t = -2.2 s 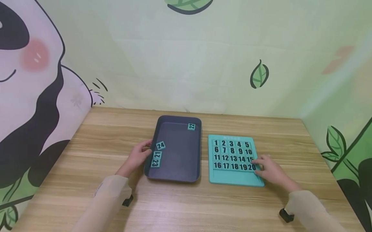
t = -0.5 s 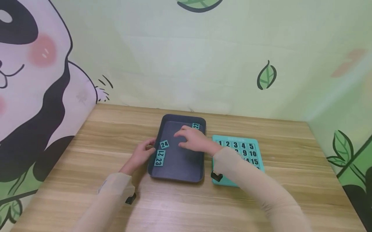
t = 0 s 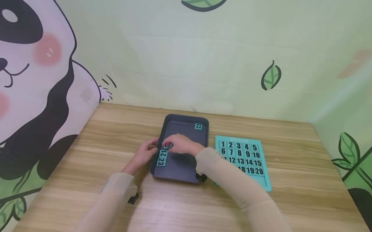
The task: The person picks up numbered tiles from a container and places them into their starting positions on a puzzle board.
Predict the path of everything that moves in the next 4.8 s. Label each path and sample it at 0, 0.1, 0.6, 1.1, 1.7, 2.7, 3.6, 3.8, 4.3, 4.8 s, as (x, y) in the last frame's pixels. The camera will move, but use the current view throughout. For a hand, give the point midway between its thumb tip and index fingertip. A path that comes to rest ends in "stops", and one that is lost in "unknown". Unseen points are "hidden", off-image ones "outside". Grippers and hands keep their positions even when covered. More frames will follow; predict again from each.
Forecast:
teal number 21 tile: (163, 154) (163, 154) (163, 155) (166, 155) (187, 147) (225, 172) (225, 175) stops
right hand: (165, 146) (164, 147) (163, 150) (167, 151) (187, 144) (221, 169) (219, 167) (215, 153) (204, 135) (197, 129)

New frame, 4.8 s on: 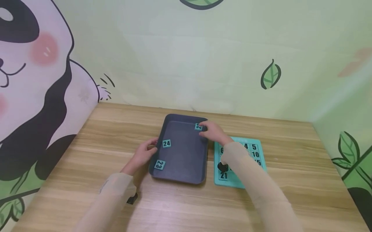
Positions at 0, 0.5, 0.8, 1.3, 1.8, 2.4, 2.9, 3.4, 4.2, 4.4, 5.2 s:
teal number 22 tile: (199, 127) (198, 127) (198, 131) (196, 137) (197, 136) (211, 133) (229, 151) (233, 172) (233, 176) stops
right hand: (196, 128) (195, 128) (194, 130) (194, 135) (196, 134) (208, 132) (225, 149) (229, 168) (229, 172) (229, 170) (194, 143)

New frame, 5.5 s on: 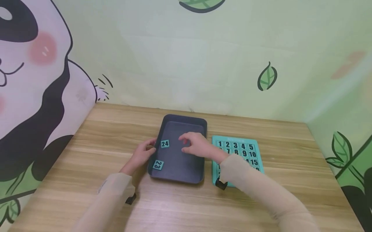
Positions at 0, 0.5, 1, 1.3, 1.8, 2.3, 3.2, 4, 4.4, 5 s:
teal number 23 tile: (158, 165) (158, 165) (158, 165) (161, 165) (163, 164) (163, 163) (177, 163) (227, 163) (238, 173) (240, 177)
right hand: (179, 143) (164, 155) (158, 161) (162, 161) (162, 160) (162, 156) (177, 159) (221, 160) (232, 168) (232, 172)

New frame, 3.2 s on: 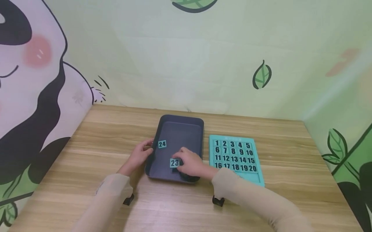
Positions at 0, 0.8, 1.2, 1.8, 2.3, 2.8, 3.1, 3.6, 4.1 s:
teal number 23 tile: (174, 163) (224, 162) (235, 172) (237, 176) stops
right hand: (174, 159) (218, 159) (229, 167) (230, 171) (225, 163) (207, 147) (188, 138) (166, 136) (162, 141)

